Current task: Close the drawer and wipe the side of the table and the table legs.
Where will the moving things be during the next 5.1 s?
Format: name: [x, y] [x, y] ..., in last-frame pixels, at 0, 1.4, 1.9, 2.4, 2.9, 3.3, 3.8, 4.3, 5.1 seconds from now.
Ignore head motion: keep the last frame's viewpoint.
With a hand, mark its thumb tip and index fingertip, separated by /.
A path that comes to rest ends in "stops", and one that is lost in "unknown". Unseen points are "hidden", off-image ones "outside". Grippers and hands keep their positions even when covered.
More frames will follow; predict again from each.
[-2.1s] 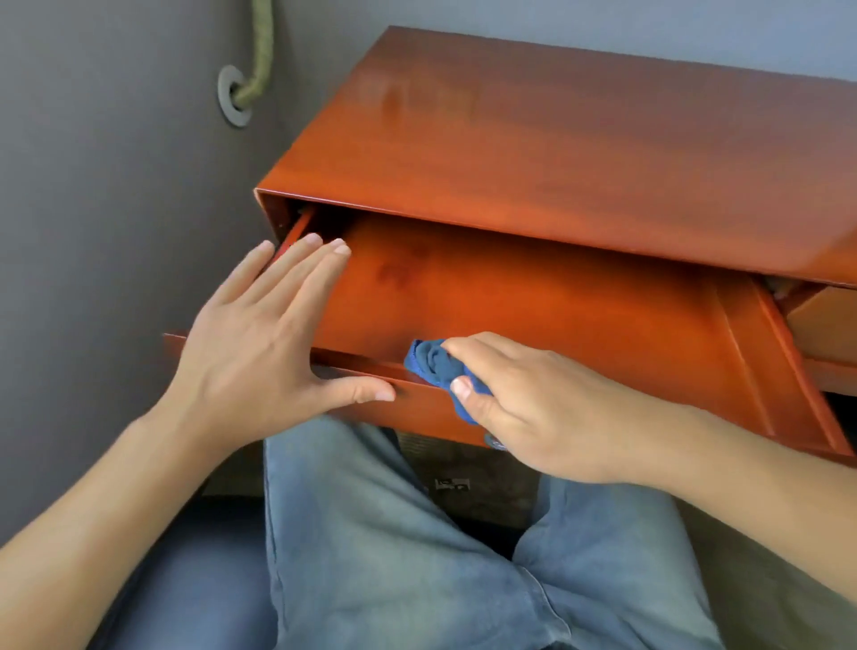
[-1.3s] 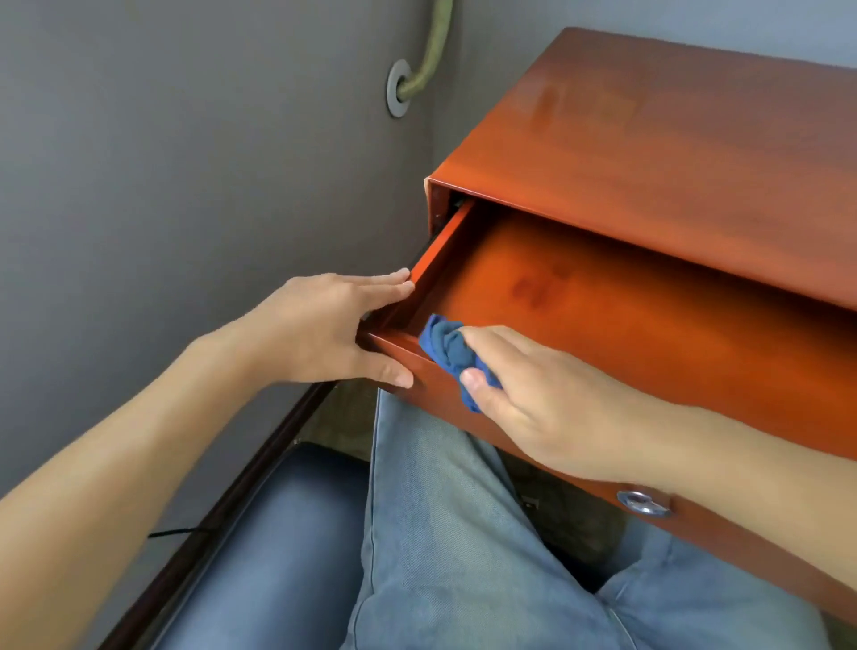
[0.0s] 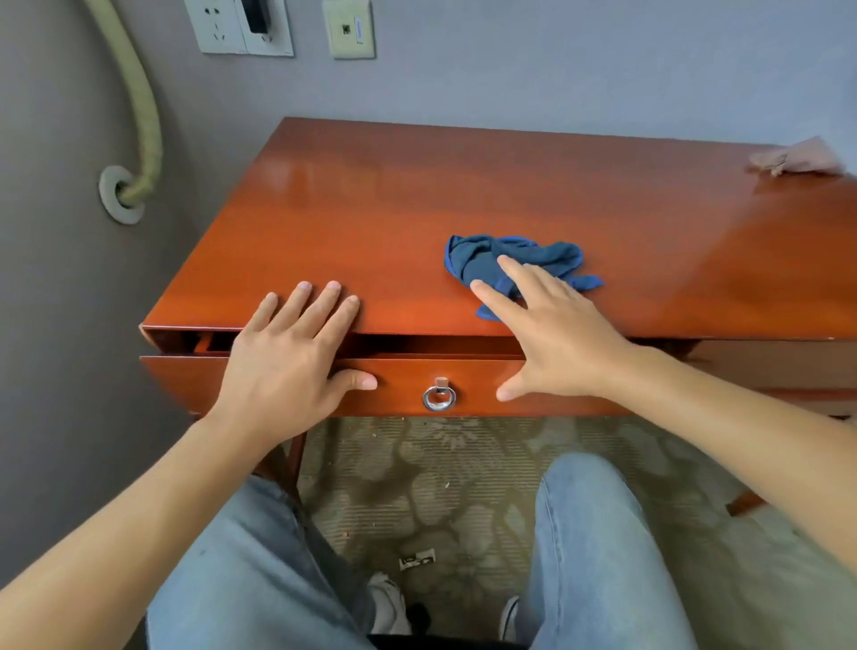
blue cleaning cloth: [509, 264] [477, 386] [497, 404] [262, 412] [254, 397] [196, 417] [220, 420] [211, 412] [194, 418]
wooden drawer with ring pull: [435, 383] [433, 357] stops
left hand: [377, 369]/[343, 300] [329, 285]/[324, 251] [324, 290]/[317, 256] [214, 476]/[219, 445] [246, 393]/[237, 378] [192, 428]/[176, 414] [224, 420]/[183, 425] [228, 412]/[182, 408] [219, 418]/[163, 412]
right hand: [493, 394]/[480, 271] [460, 404]/[473, 379] [476, 418]/[505, 403] [265, 439]/[275, 399] [227, 307]/[246, 297] [226, 306]/[245, 292] [232, 302]/[240, 282] [232, 302]/[243, 284] [217, 353]/[229, 302]

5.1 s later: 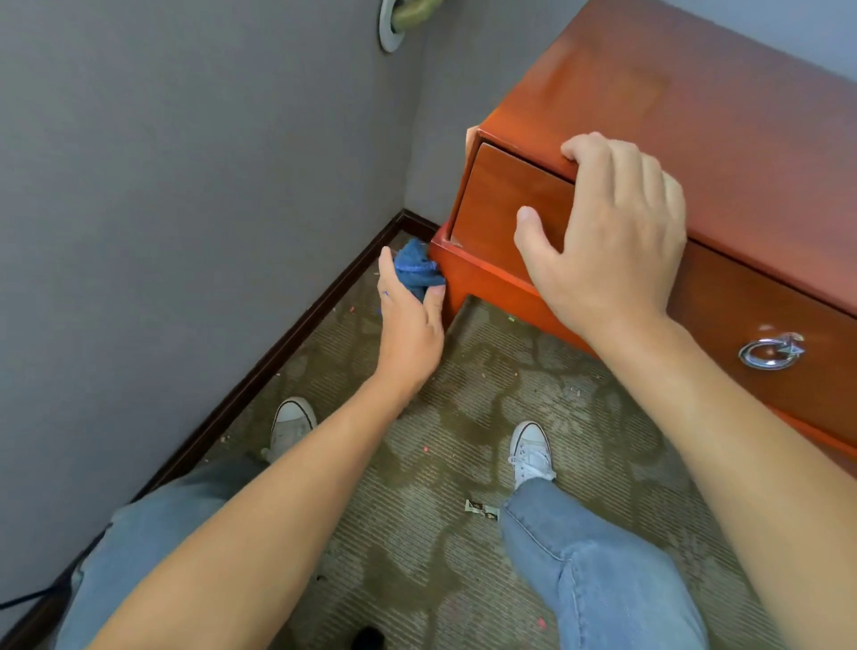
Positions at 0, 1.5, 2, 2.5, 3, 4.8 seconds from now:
blue cleaning cloth: [416, 271] [398, 386] [397, 339] [426, 292] [428, 246] [440, 373]
left hand: [437, 283]/[384, 250] [420, 397]/[402, 391] [393, 359]/[395, 344] [416, 276]/[433, 294] [423, 254]/[434, 272] [359, 347]/[371, 309]
right hand: [538, 202]/[579, 147] [430, 418]/[427, 404] [434, 395]/[437, 384] [477, 288]/[447, 274] [470, 295]/[445, 283] [460, 332]/[446, 341]

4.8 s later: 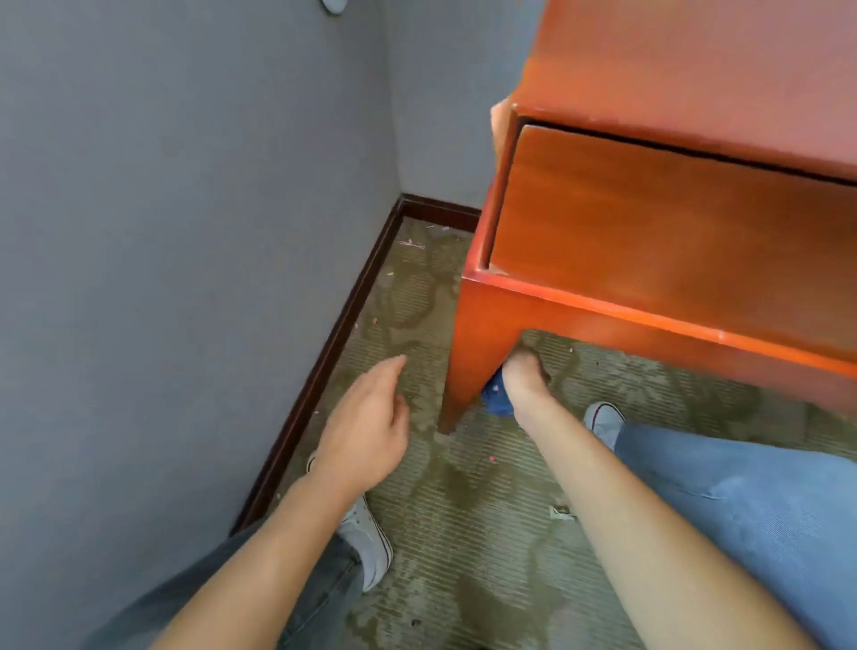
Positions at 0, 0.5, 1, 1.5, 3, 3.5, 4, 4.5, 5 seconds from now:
blue cleaning cloth: [497, 394] [461, 350] [472, 338] [477, 290] [486, 248] [487, 255] [480, 284] [461, 360] [514, 436]
left hand: [396, 400]/[399, 348] [440, 392]/[447, 370] [457, 377]/[465, 382] [446, 370]/[447, 364] [467, 356]/[460, 314] [470, 355]/[460, 313] [444, 348]/[448, 341] [427, 352]/[442, 352] [453, 246]/[511, 270]
right hand: [508, 338]/[495, 355] [449, 345]/[465, 352] [454, 334]/[464, 343] [467, 301]/[475, 298] [471, 262]/[488, 258] [478, 259]/[491, 264] [465, 290]/[472, 298] [455, 384]/[460, 388] [485, 401]/[501, 409]

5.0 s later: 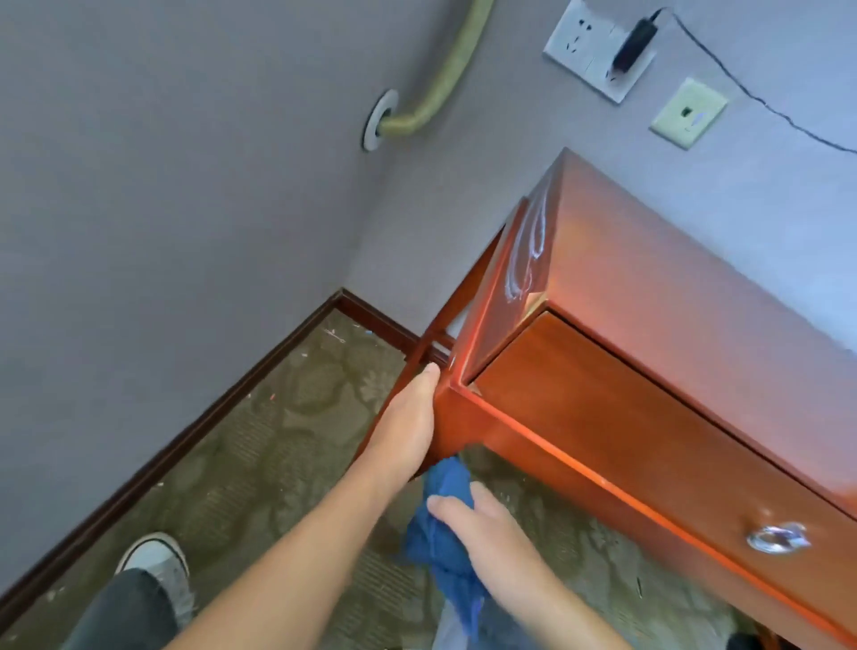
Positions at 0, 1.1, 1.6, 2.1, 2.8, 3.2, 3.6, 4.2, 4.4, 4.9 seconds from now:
blue cleaning cloth: [443, 536] [511, 282] [529, 275] [478, 299] [483, 289] [492, 277] [484, 276] [531, 229] [488, 267] [484, 273]
left hand: [433, 359]/[463, 391] [520, 293]/[507, 249] [525, 275]/[535, 251] [497, 293]/[501, 285] [498, 283]/[500, 275] [504, 270]/[505, 268] [494, 273]/[496, 268] [539, 223]/[548, 219] [502, 261]/[506, 261] [494, 267]/[494, 262]
right hand: [429, 497]/[432, 509] [538, 199]/[556, 194] [548, 197]/[530, 216] [544, 201]/[555, 192] [546, 200]/[550, 205] [549, 205]/[561, 186] [550, 202]/[555, 197] [558, 211]/[552, 216] [530, 201]/[553, 186] [554, 195]/[559, 178]

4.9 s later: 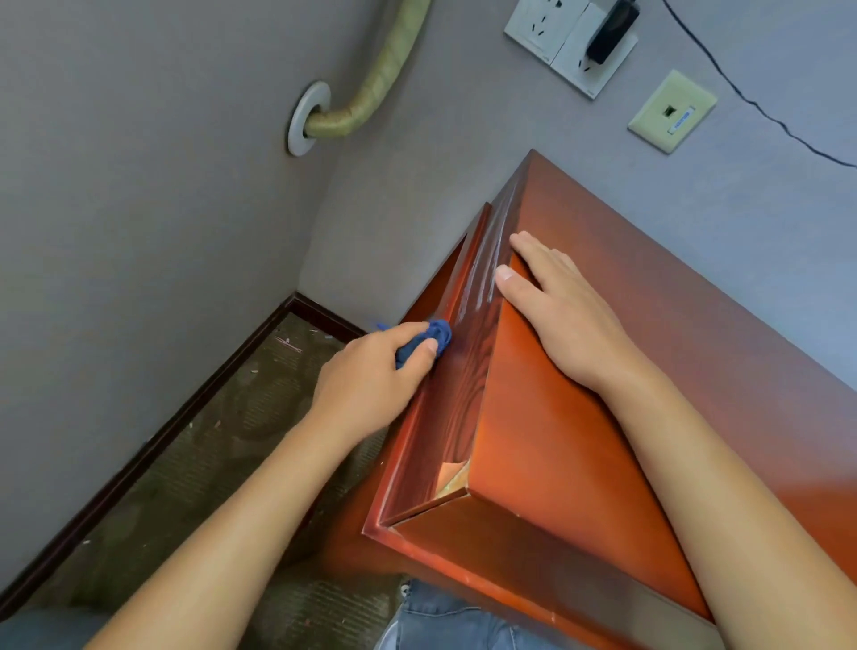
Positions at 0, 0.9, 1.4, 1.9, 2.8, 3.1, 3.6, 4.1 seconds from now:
blue cleaning cloth: [424, 340] [466, 298] [395, 386] [444, 281] [454, 285] [437, 342] [469, 260] [454, 297]
left hand: [435, 337]/[438, 321] [471, 296]/[485, 275] [392, 390]/[404, 371] [445, 286]/[454, 273] [457, 285]/[468, 268] [441, 357]/[465, 317] [468, 261]/[479, 248] [458, 292]/[470, 278]
right hand: [504, 260]/[514, 223] [528, 268]/[518, 237] [521, 267]/[518, 233] [519, 259]/[514, 230] [528, 216]/[539, 196] [527, 215]/[538, 194] stops

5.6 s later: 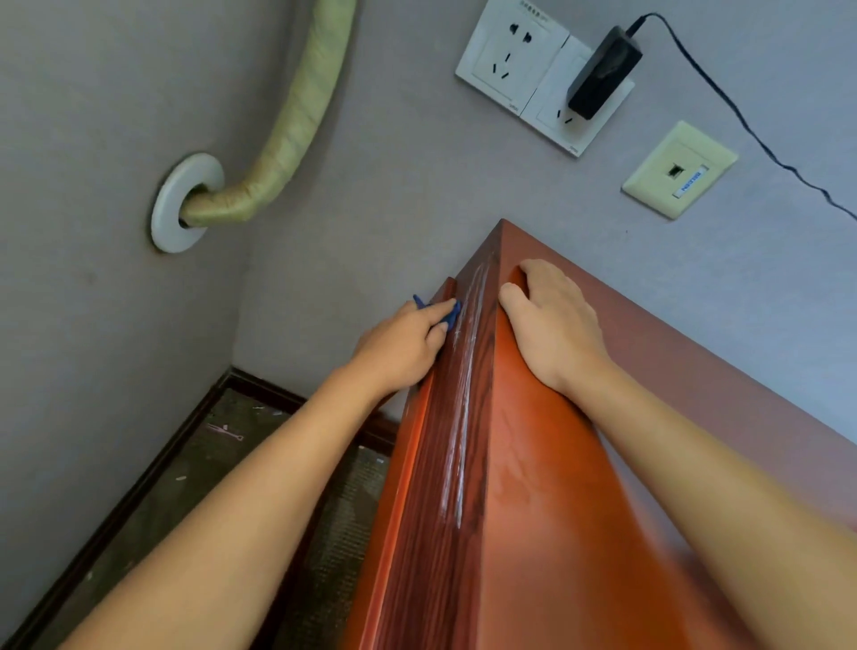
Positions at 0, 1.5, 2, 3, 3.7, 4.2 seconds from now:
blue cleaning cloth: [447, 315] [448, 327] [441, 328] [418, 460] [437, 547] [432, 498]
left hand: [443, 323]/[449, 300] [446, 335]/[458, 304] [438, 343]/[452, 308] [407, 496]/[428, 424] [408, 579]/[469, 493] [420, 519]/[464, 454]
right hand: [509, 281]/[516, 264] [509, 281]/[516, 265] [508, 279]/[516, 261] [506, 282]/[510, 283] stops

